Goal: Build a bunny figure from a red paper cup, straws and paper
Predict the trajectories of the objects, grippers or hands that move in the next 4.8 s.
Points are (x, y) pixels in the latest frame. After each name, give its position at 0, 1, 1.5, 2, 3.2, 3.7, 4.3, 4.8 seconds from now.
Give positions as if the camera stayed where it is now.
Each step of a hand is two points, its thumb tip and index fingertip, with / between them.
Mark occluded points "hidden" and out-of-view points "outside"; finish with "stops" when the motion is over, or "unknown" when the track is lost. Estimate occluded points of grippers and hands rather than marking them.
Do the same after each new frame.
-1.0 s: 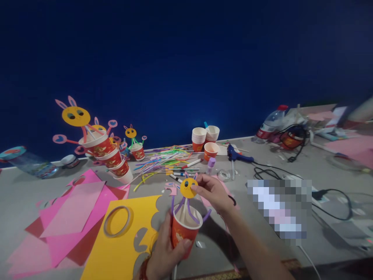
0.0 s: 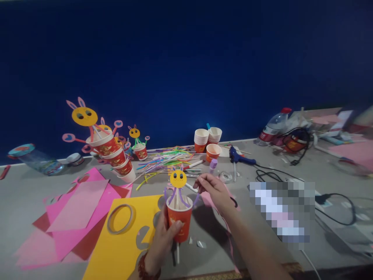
red paper cup bunny figure with purple straw arms: (174, 217) (153, 203) (152, 198) (153, 198) (149, 197) stops
black-handled scissors: (232, 201) (232, 201) (232, 201) (232, 201) (232, 201) (232, 201) (232, 201) (219, 198)
small pink paper scrap: (174, 189) (174, 189) (174, 189) (173, 189) (183, 204) (186, 210) (188, 211) hidden
white marker with black tip: (191, 187) (191, 187) (181, 179) (174, 180) (184, 178) stops
right hand: (198, 178)/(198, 183) (197, 181)/(198, 189) (191, 189)/(190, 190) (179, 195)/(177, 192) (187, 207)/(187, 201) (193, 213)/(194, 217) (195, 211)/(195, 214) (225, 203)/(222, 196)

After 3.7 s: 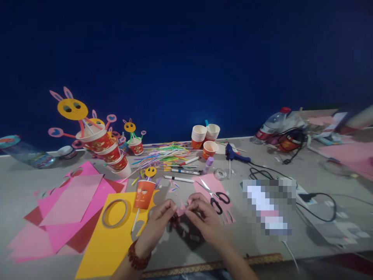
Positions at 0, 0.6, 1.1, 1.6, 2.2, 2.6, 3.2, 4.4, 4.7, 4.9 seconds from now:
black-handled scissors: (212, 195) (212, 195) (213, 196) (227, 195) stops
pink paper sheet with cut-out holes: (212, 194) (212, 194) (212, 194) (212, 194) (206, 203) (206, 203) (210, 188) (191, 192) stops
left hand: (178, 205)/(177, 213) (181, 206)/(179, 213) (199, 223)/(204, 222) (197, 223)/(202, 219) (190, 222)/(197, 221) (190, 221)/(195, 225) (187, 208)/(181, 214) (189, 203)/(184, 210) (188, 203)/(183, 210) (178, 197)/(172, 193)
right hand: (187, 211)/(188, 214) (190, 208)/(190, 211) (218, 200)/(216, 192) (231, 197)/(227, 193) (215, 204)/(217, 200) (217, 206)/(215, 202) (221, 202)/(217, 194) (197, 198)/(195, 193) (193, 200)/(193, 193) (195, 198)/(195, 192)

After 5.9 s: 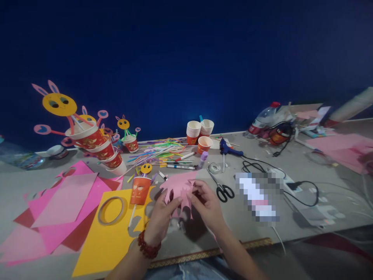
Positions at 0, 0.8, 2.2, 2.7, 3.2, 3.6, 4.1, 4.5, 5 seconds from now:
black-handled scissors: (219, 187) (219, 187) (208, 219) (206, 217) (205, 216) (205, 215) (204, 215) (205, 217) (224, 204)
pink paper sheet with cut-out holes: (180, 189) (180, 189) (181, 194) (184, 197) (184, 197) (184, 196) (183, 194) stops
left hand: (180, 196)/(176, 189) (182, 195)/(182, 190) (180, 198)/(175, 202) (183, 203)/(175, 205) (184, 203)/(175, 204) (184, 203)/(176, 203) (183, 202)/(176, 202) (183, 200)/(178, 201) (184, 199)/(180, 199)
right hand: (189, 193)/(189, 184) (191, 196)/(191, 184) (212, 238)/(218, 228) (205, 233)/(215, 225) (205, 230)/(215, 225) (204, 227)/(215, 223) (203, 226)/(215, 220) (204, 229)/(213, 223) (213, 223)/(216, 211)

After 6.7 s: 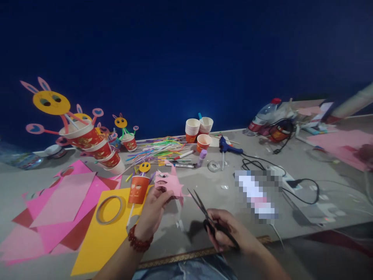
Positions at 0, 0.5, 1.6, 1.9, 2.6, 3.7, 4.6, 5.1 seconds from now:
black-handled scissors: (208, 218) (203, 225) (210, 226) (206, 225) (199, 220) (198, 214) (204, 191) (195, 186)
pink paper sheet with cut-out holes: (170, 185) (180, 187) (181, 194) (192, 195) (195, 199) (195, 197) (204, 190) (204, 190)
left hand: (173, 189)/(169, 188) (174, 191)/(170, 189) (172, 202)/(167, 196) (173, 202)/(169, 198) (181, 208)/(177, 204) (182, 204)/(177, 203) (178, 201)/(179, 202) (181, 198)/(180, 198)
right hand: (212, 235)/(213, 231) (209, 241)/(210, 238) (228, 248)/(222, 240) (214, 247)/(218, 235) (207, 237)/(211, 232) (198, 225)/(212, 220) (189, 201)/(196, 190) (182, 197)/(192, 189)

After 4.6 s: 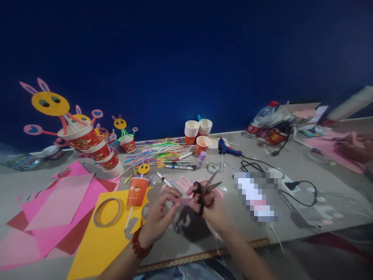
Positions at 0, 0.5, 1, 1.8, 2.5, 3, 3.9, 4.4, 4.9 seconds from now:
black-handled scissors: (203, 193) (194, 188) (196, 206) (182, 210) (181, 208) (183, 209) (188, 212) (189, 216) (190, 215)
small pink paper cutout: (184, 201) (180, 199) (170, 190) (172, 191) (172, 190) (172, 191) (171, 194) (171, 197) (172, 198)
left hand: (177, 203)/(178, 204) (179, 200)/(179, 200) (171, 190)/(168, 189) (172, 191)/(173, 187) (172, 190)/(172, 187) (173, 191)/(172, 188) (175, 193)/(176, 194) (176, 197)/(179, 199) (177, 197)/(179, 201)
right hand: (188, 203)/(195, 192) (181, 200)/(191, 191) (187, 217)/(194, 215) (181, 220)/(184, 221) (179, 215)/(183, 219) (181, 216)/(185, 220) (185, 223)/(195, 224) (186, 228)/(196, 224) (191, 225)/(197, 224)

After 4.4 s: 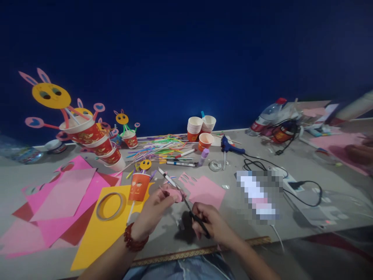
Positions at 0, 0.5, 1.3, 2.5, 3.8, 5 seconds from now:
black-handled scissors: (191, 212) (192, 212) (200, 201) (197, 196) (191, 209) (189, 210)
right hand: (188, 224)/(198, 221) (194, 222)/(199, 221) (195, 211)/(204, 207) (190, 204)/(195, 204) (187, 222)/(196, 220) (187, 220)/(193, 220)

